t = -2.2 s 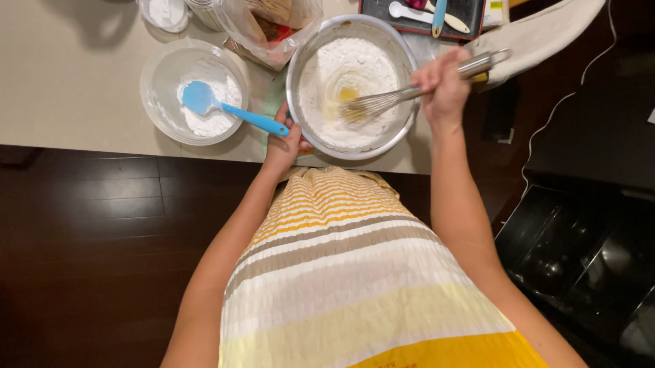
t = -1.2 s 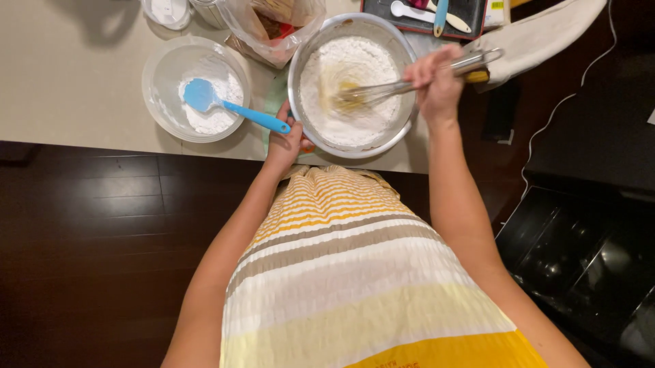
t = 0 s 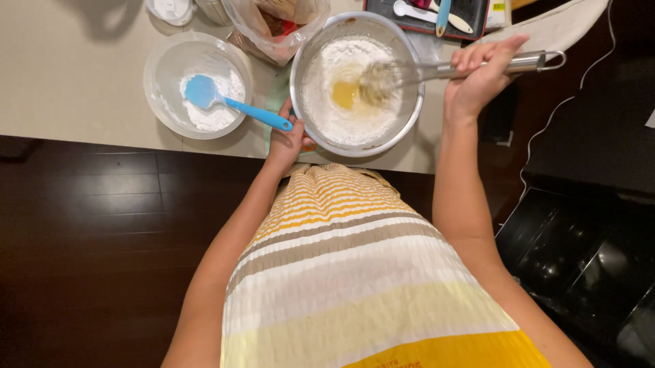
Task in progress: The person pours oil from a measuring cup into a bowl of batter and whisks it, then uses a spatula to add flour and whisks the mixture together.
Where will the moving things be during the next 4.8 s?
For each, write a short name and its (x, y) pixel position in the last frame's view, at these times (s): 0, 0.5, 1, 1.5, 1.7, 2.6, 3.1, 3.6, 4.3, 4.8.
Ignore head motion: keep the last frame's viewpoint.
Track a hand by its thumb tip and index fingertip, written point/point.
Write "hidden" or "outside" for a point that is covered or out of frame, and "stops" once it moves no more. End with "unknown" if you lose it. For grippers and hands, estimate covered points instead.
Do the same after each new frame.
metal whisk: (450, 71) (363, 57) (436, 110) (424, 30) (381, 35) (438, 81) (413, 74) (444, 73) (445, 62) (441, 105)
right hand: (522, 43)/(485, 60) (382, 27)/(374, 44) (462, 91)/(461, 105) outside/(448, 19) outside/(393, 26) (491, 42)/(469, 67) (470, 39)/(454, 64) (491, 33)/(470, 58) (501, 27)/(475, 51) (475, 69)/(470, 88)

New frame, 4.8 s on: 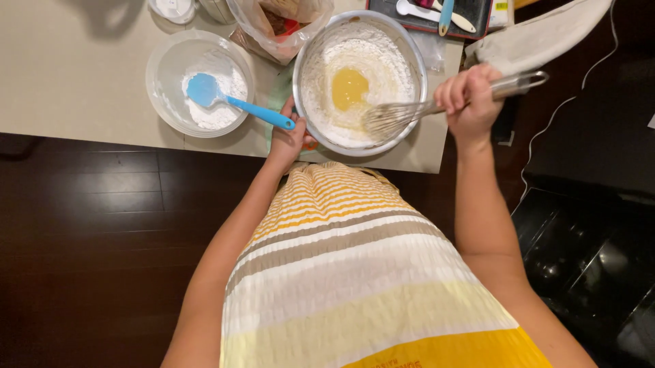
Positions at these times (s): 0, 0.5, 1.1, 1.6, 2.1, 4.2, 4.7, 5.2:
metal whisk: (442, 104) (386, 27) (436, 107) (389, 40) (411, 78) (357, 40) (476, 59) (401, 90)
right hand: (477, 68)/(472, 87) outside/(393, 8) (453, 78)/(454, 100) (420, 3)/(412, 25) (471, 42)/(458, 64) (353, 15)/(351, 27) (504, 21)/(501, 45) (431, 45)/(430, 66)

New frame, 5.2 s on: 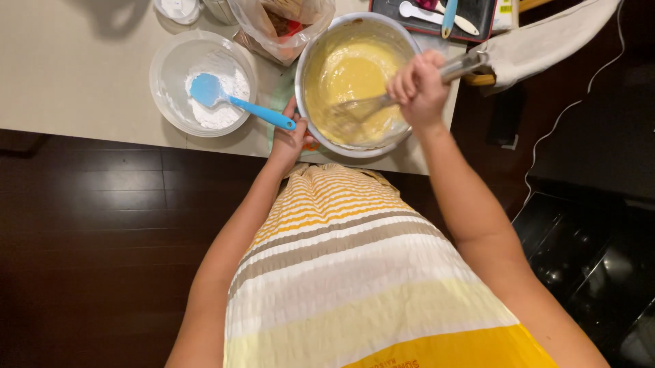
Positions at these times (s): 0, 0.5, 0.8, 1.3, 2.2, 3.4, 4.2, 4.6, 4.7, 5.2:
metal whisk: (397, 95) (443, 75) (434, 76) (441, 71) (415, 85) hidden (374, 72) (416, 74) (440, 68) (417, 79)
right hand: (426, 51)/(425, 71) (501, 47)/(481, 68) (494, 49)/(477, 68) (499, 41)/(479, 65) (465, 39)/(455, 58) unknown

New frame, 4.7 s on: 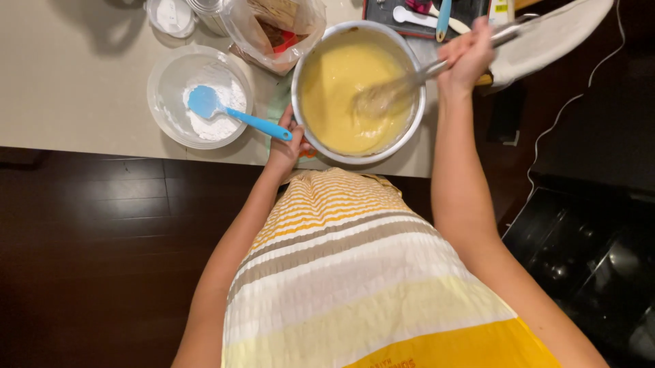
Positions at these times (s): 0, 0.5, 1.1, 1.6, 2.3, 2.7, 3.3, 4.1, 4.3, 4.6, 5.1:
metal whisk: (434, 70) (411, 81) (425, 73) (421, 81) (422, 65) (427, 75) (434, 67) (359, 100) (428, 120) (407, 32) (445, 55)
right hand: (481, 24)/(468, 51) (452, 31)/(447, 56) (461, 28)/(454, 47) (458, 38)/(454, 59) (479, 31)/(465, 57) (461, 29)/(454, 51) (478, 18)/(467, 47) (350, 81)/(359, 93) (431, 103)/(432, 115) outside/(440, 24) (488, 21)/(474, 43)

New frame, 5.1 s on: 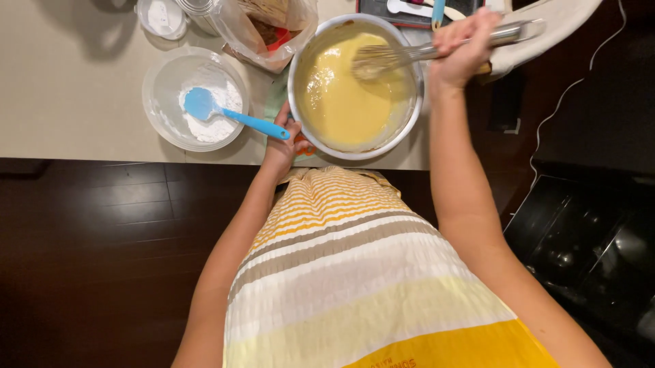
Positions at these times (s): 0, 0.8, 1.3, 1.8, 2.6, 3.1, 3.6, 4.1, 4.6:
metal whisk: (438, 48) (424, 71) (401, 65) (417, 58) (427, 49) (378, 70) (405, 19) (401, 63) (430, 48)
right hand: (482, 11)/(468, 35) (456, 25)/(450, 52) (457, 14)/(448, 36) (474, 19)/(463, 46) (479, 9)/(467, 30) (411, 33)/(406, 54) outside/(435, 3) (446, 16)/(438, 41) (488, 8)/(473, 34)

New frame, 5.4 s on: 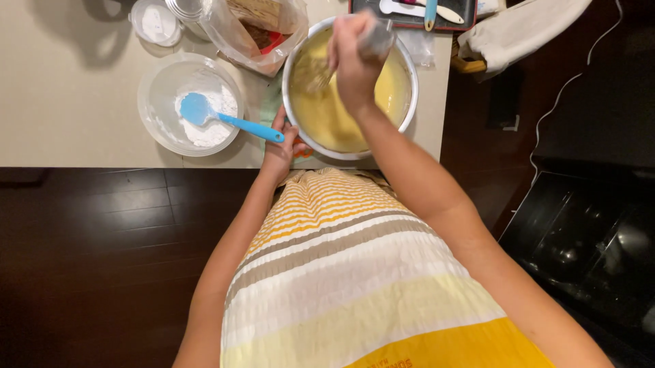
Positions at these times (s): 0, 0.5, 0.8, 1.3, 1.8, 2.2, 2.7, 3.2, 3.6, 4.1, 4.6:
metal whisk: (343, 59) (397, 24) (395, 102) (433, 60) (424, 66) (413, 52) (427, 48) (410, 91) (411, 98) stops
blue silicone spatula: (230, 121) (230, 121) (230, 121) (230, 121) (230, 121) (230, 121) (230, 121) (230, 121) (230, 121) (251, 128) (283, 152)
translucent plastic flour bowl: (190, 104) (190, 104) (190, 104) (190, 104) (190, 104) (190, 104) (190, 104) (190, 104) (212, 103) (241, 120) (253, 117)
left hand: (297, 127)/(289, 102) (301, 127)/(293, 101) (299, 125)/(291, 100) (299, 125)/(293, 101) (300, 124)/(294, 100) (298, 128)/(292, 102) (298, 130)/(293, 105) (263, 160)/(254, 145) (198, 131)/(210, 125) (233, 157)/(196, 125) (249, 149)/(204, 118)
right hand: (343, 29)/(348, 47) outside (394, 95)/(408, 104) (486, 14)/(475, 40) (465, 11)/(460, 40) (453, 16)/(447, 42) (468, 5)/(454, 35) (447, 67)/(445, 75) (404, 113)/(409, 118) (317, 135)/(311, 127) (334, 163)/(320, 148)

